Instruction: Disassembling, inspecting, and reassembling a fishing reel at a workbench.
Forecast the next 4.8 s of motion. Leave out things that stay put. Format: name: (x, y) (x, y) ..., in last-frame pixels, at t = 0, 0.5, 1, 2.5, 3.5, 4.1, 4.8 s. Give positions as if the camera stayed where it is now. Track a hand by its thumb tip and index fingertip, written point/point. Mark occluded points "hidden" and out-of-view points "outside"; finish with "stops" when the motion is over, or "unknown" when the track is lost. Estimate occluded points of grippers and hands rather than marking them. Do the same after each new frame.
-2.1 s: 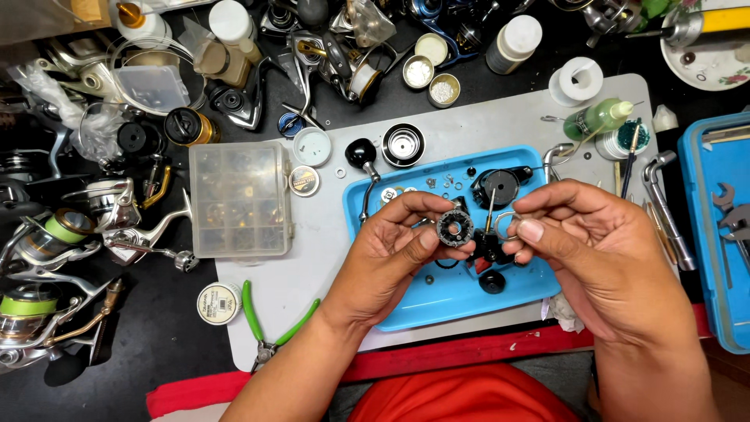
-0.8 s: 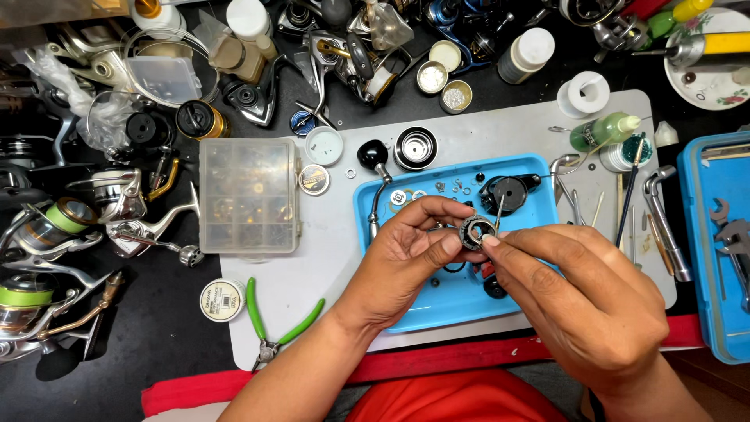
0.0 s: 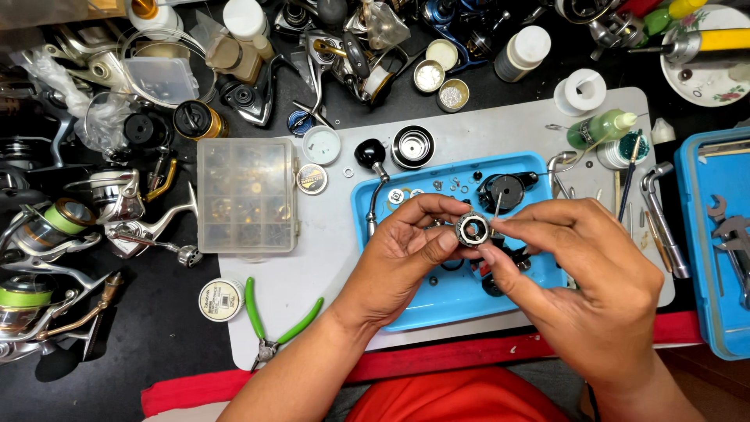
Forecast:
round roller clutch housing: (472, 230) (472, 230) (473, 229) (552, 281) (460, 235) (420, 221) (412, 221)
thin silver metal ring: (472, 230) (473, 230) (474, 229) (552, 281) (460, 235) (420, 221) (412, 221)
steel tweezers: hidden hidden hidden hidden (576, 301) (490, 301) (430, 307)
left hand: (455, 239)/(463, 211) (456, 238)/(465, 211) (455, 238)/(466, 212) (551, 292)/(535, 263) (445, 250)/(448, 214) (395, 226)/(412, 203) (389, 221)/(403, 206)
right hand: (485, 244)/(499, 220) (481, 243)/(491, 217) (490, 237)/(499, 217) (557, 309)/(572, 305) (563, 330)/(561, 299) (483, 312)/(476, 297) (420, 313)/(422, 296)

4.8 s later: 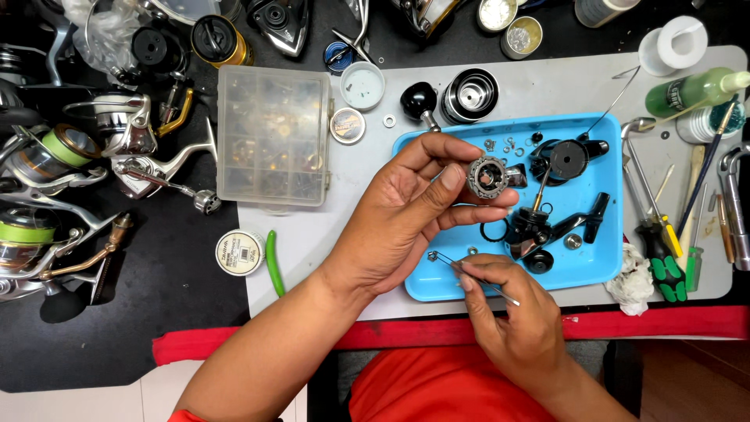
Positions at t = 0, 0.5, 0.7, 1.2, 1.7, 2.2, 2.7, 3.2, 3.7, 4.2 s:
round roller clutch housing: (487, 177) (507, 201) (519, 217) (524, 230) (525, 230) (522, 225) (505, 199) (492, 187) (497, 192) (496, 192)
thin silver metal ring: (487, 177) (507, 201) (519, 217) (524, 230) (525, 230) (522, 225) (505, 199) (492, 187) (497, 192) (496, 192)
steel tweezers: (477, 279) (662, 294) (640, 259) (634, 263) (619, 257) (623, 258) (572, 277) (479, 282) stops
left hand: (460, 174)/(475, 158) (484, 198)/(496, 181) (496, 210)/(510, 199) (502, 222)/(525, 208) (502, 220)/(526, 209) (502, 216)/(525, 206) (481, 194)/(503, 179) (467, 184)/(490, 164) (471, 188)/(496, 170) (472, 189)/(493, 169)
right hand: (464, 284)/(468, 266) (646, 284)/(653, 276) (635, 254)/(642, 247) (637, 264)/(636, 254) (619, 259)/(619, 248) (625, 260)/(630, 251) (566, 282)/(566, 271) (473, 288)/(465, 275) (469, 286)/(465, 276) (464, 285)/(463, 273)

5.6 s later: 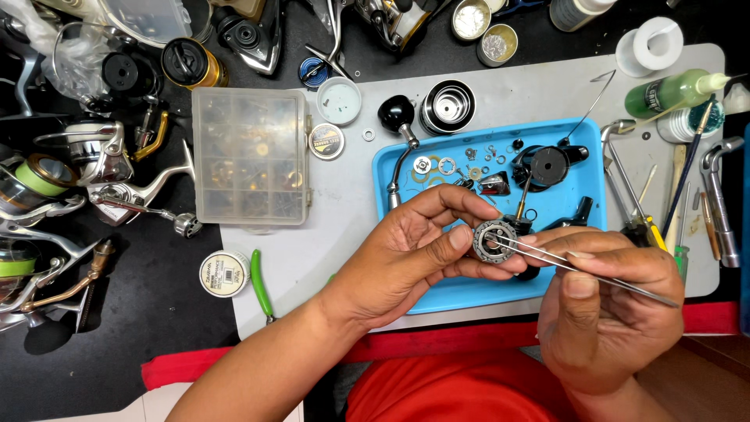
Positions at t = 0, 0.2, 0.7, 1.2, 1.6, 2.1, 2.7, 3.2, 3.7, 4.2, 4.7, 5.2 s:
round roller clutch housing: (495, 240) (495, 241) (494, 240) (465, 213) (452, 200) (463, 212) (464, 211) (465, 212) (468, 212) (478, 233) (491, 254) (493, 257)
thin silver metal ring: (495, 240) (495, 241) (494, 240) (465, 213) (452, 200) (463, 212) (464, 211) (465, 212) (468, 212) (478, 233) (491, 254) (493, 257)
steel tweezers: (584, 271) (584, 271) (584, 271) (570, 301) (459, 295) (458, 293) (485, 291) (459, 293) (460, 293) (650, 296) (616, 287) (615, 290)
left hand: (468, 233)/(491, 219) (469, 235)/(492, 220) (467, 234)/(491, 219) (439, 211)/(456, 191) (426, 206)/(447, 174) (433, 211)/(460, 188) (435, 215)/(470, 180) (438, 219)/(472, 181) (441, 223)/(475, 180) (454, 236)/(491, 203) (467, 253)/(505, 225) (468, 258)/(508, 227)
right hand: (577, 272)/(584, 259) (575, 273)/(586, 261) (577, 275)/(587, 258) (561, 305)/(563, 290) (453, 300)/(444, 285) (447, 296)/(440, 284) (474, 298)/(466, 282) (449, 298)/(442, 285) (449, 296)/(439, 283) (669, 298)/(662, 284) (597, 287)/(593, 272) (594, 288)/(589, 274)

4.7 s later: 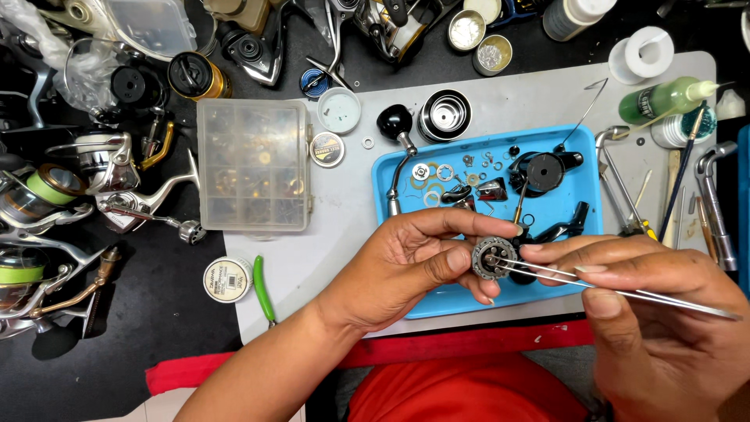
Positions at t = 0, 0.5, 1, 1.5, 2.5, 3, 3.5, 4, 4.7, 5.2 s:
round roller clutch housing: (493, 258) (495, 261) (489, 254) (465, 225) (474, 242) (484, 252) (486, 254) (487, 254) (487, 256) (469, 228)
thin silver metal ring: (493, 258) (495, 261) (489, 254) (465, 225) (474, 242) (484, 252) (486, 254) (487, 254) (487, 256) (469, 228)
steel tweezers: (615, 290) (614, 293) (630, 294) (462, 310) (644, 303) (592, 290) (590, 294) (601, 301) (605, 302) (573, 296)
left hand: (469, 258)/(507, 230) (470, 262)/(509, 232) (461, 257)/(497, 224) (434, 228)/(467, 195) (449, 246)/(482, 212) (459, 254)/(493, 224) (460, 256)/(493, 225) (463, 258)/(496, 227) (460, 257)/(497, 227) (452, 251)/(475, 198)
right hand: (597, 290)/(592, 275) (594, 291)/(589, 277) (644, 299)/(638, 285) (450, 316)/(445, 301) (632, 295)/(632, 282) (584, 290)/(581, 275) (575, 293)/(575, 282) (589, 300)/(594, 286) (589, 300)/(590, 286) (536, 299)/(539, 282)

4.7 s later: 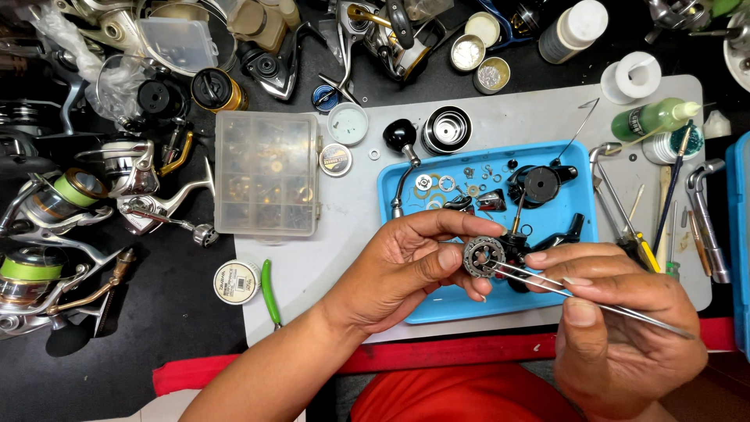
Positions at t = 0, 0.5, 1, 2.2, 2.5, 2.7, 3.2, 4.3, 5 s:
round roller clutch housing: (483, 257) (466, 231) (466, 236) (476, 248) (479, 252) (482, 254) (482, 256) (486, 259) (490, 269)
thin silver metal ring: (483, 257) (466, 231) (466, 236) (476, 248) (479, 252) (482, 254) (482, 256) (486, 259) (490, 269)
steel tweezers: (592, 300) (566, 299) (503, 305) (618, 296) (598, 292) (594, 288) (590, 285) (608, 301) (618, 304)
left hand: (457, 257)/(493, 231) (450, 251)/(472, 204) (449, 251)/(471, 210) (456, 259)/(488, 223) (459, 262)/(491, 228) (459, 265)/(492, 229) (461, 264)/(493, 230) (464, 267)/(495, 236) (466, 273)/(501, 244)
right hand: (577, 298)/(579, 285) (530, 302)/(534, 285) (477, 306)/(474, 285) (601, 299)/(604, 284) (579, 293)/(578, 278) (570, 292)/(573, 274) (569, 288)/(572, 275) (582, 300)/(581, 287) (589, 303)/(594, 293)

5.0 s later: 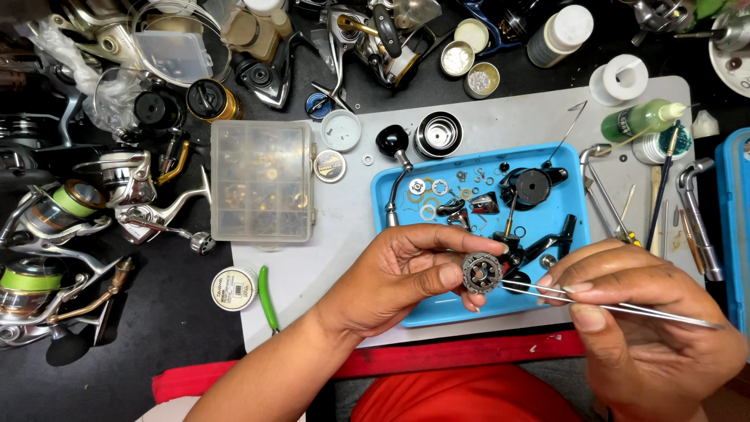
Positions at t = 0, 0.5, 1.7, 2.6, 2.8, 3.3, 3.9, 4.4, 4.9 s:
round roller clutch housing: (482, 272) (480, 267) (414, 208) (441, 223) (464, 245) (477, 256) (489, 268) stops
thin silver metal ring: (482, 272) (480, 267) (414, 208) (441, 223) (464, 245) (477, 256) (489, 268) stops
steel tweezers: (607, 305) (632, 295) hidden hidden hidden hidden hidden hidden hidden
black ring-shaped clutch cover: hidden hidden (417, 258) (528, 281) (584, 273) (555, 284) (549, 269) (544, 268) (541, 264)
left hand: (458, 277)/(493, 247) (460, 273)/(490, 244) (396, 227)/(408, 181) (423, 238)/(442, 198) (445, 255)/(466, 222) (458, 265)/(482, 231) (469, 273)/(497, 243) (470, 268)/(497, 244) (467, 265)/(494, 245)
right hand: (579, 304)/(583, 294) (611, 300)/(629, 288) (451, 287)/(458, 265) (538, 298)/(527, 255) (608, 293)/(584, 252) (551, 308)/(589, 286) (543, 292)/(548, 249) (537, 292)/(564, 240) (534, 286)/(558, 242)

